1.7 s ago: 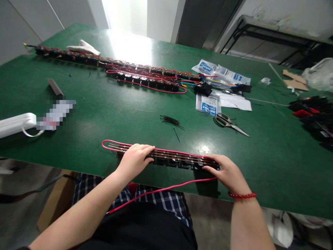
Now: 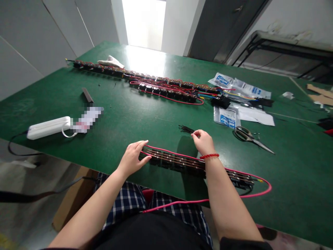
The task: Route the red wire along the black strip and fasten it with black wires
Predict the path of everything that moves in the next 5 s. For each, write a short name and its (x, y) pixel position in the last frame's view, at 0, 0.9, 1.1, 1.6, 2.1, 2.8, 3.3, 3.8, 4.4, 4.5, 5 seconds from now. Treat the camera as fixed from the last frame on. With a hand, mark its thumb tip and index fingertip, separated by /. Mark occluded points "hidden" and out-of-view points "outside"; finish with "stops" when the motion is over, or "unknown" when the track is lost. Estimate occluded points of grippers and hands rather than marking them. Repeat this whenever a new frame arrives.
black strip with metal rails: (190, 165) (198, 171) (198, 171) (198, 171) (198, 171) (196, 171) (194, 170) stops
long red wire: (198, 159) (209, 163) (209, 163) (209, 163) (209, 163) (206, 163) (203, 162) stops
short black tie wire: (193, 135) (159, 163) (158, 163) (160, 168) (158, 169) (166, 160) (159, 166) (152, 171) (152, 171) (151, 169) (149, 168)
left hand: (149, 155)/(148, 141) (154, 164)/(155, 165) (152, 162)/(153, 164) (155, 165)/(154, 170) (154, 166)/(152, 171) (147, 160)/(147, 148) (147, 166)/(147, 158) stops
right hand: (192, 134)/(192, 136) (164, 159)/(167, 156) (163, 163)/(165, 161) (166, 171)/(166, 168) (164, 172)/(164, 170) (170, 159)/(170, 158) (168, 169)/(166, 170) (161, 180)/(153, 180) (160, 182)/(151, 181) (160, 180)/(152, 180) (155, 176)/(149, 176)

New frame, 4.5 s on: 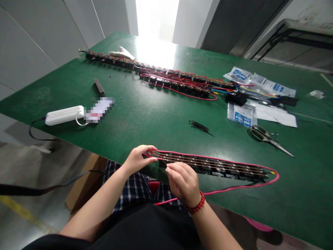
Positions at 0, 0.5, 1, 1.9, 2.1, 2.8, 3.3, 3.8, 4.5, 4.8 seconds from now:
short black tie wire: (163, 162) (160, 161) (157, 157) (161, 142) (160, 143) (161, 140) (161, 142) (161, 144) stops
left hand: (157, 159)/(157, 150) (157, 159)/(156, 149) (156, 159)/(157, 150) (160, 136)/(159, 136) (159, 138)/(159, 137) (160, 138)/(161, 138) (159, 142)/(161, 141) (161, 144)/(160, 142) (160, 145)/(162, 145) (161, 145)/(162, 145)
right hand: (171, 174)/(163, 172) (165, 169)/(159, 168) (160, 163)/(157, 163) (163, 151)/(160, 152) (162, 151)/(160, 152) (162, 151)/(160, 151) stops

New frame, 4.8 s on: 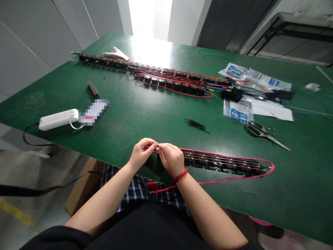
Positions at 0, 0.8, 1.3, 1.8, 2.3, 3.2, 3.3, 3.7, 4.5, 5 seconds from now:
right hand: (159, 149)/(157, 149) (159, 149)/(157, 150) (159, 149)/(157, 149) (159, 149)/(157, 148) (159, 150)/(156, 148) (158, 150)/(156, 149) (158, 150)/(156, 149) (158, 150)/(157, 150) (158, 146)/(157, 146) (157, 142)/(156, 144)

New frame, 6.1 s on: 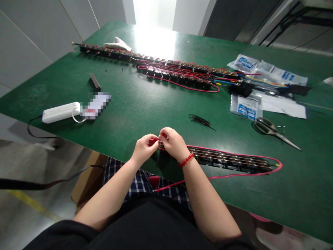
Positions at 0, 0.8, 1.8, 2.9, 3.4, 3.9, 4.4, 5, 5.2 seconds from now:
left hand: (159, 142)/(159, 140) (161, 140)/(159, 140) (161, 141)/(158, 140) (161, 139)/(160, 142) (160, 138)/(158, 138) (166, 154)/(165, 143) (166, 155)/(165, 145) (159, 139)/(156, 131) (161, 139)/(159, 138)
right hand: (161, 136)/(160, 138) (162, 135)/(161, 137) (162, 131)/(161, 134) (174, 157)/(179, 144) (174, 157)/(181, 149) (174, 158)/(182, 149) (173, 156)/(175, 147) (173, 154)/(174, 144) (173, 154)/(174, 144)

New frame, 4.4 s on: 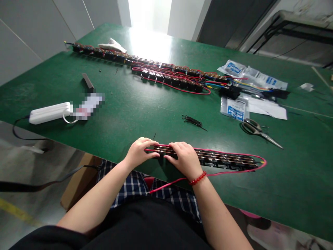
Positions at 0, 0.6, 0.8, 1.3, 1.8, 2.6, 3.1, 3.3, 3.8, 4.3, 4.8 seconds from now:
left hand: (159, 154)/(158, 145) (152, 139)/(150, 131) (154, 139)/(152, 138) (154, 137)/(151, 138) (153, 137)/(152, 138) (155, 137)/(152, 138) (154, 137)/(152, 136) (156, 144)/(153, 132) (159, 153)/(158, 143) stops
right hand: (166, 156)/(168, 147) (165, 154)/(167, 144) (166, 154)/(167, 143) (166, 153)/(168, 144) (165, 153)/(168, 144) (165, 153)/(168, 144) (165, 154)/(167, 144) (165, 154)/(168, 143) (165, 154)/(168, 143) (165, 154)/(168, 143) (173, 144)/(173, 140)

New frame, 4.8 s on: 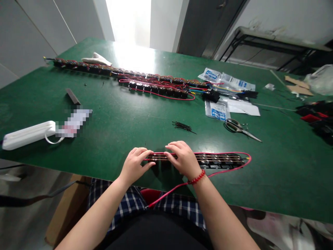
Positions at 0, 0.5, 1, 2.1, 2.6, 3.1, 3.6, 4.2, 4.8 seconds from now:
black strip with metal rails: (197, 160) (189, 161) stops
long red wire: (201, 153) (188, 153) stops
right hand: (166, 152)/(165, 148) (182, 127)/(180, 125) (184, 127)/(181, 128) (182, 125)/(180, 125) (174, 130)/(180, 120) (179, 128)/(180, 125) (181, 127)/(179, 126) (178, 127)/(180, 124) (179, 127)/(180, 127)

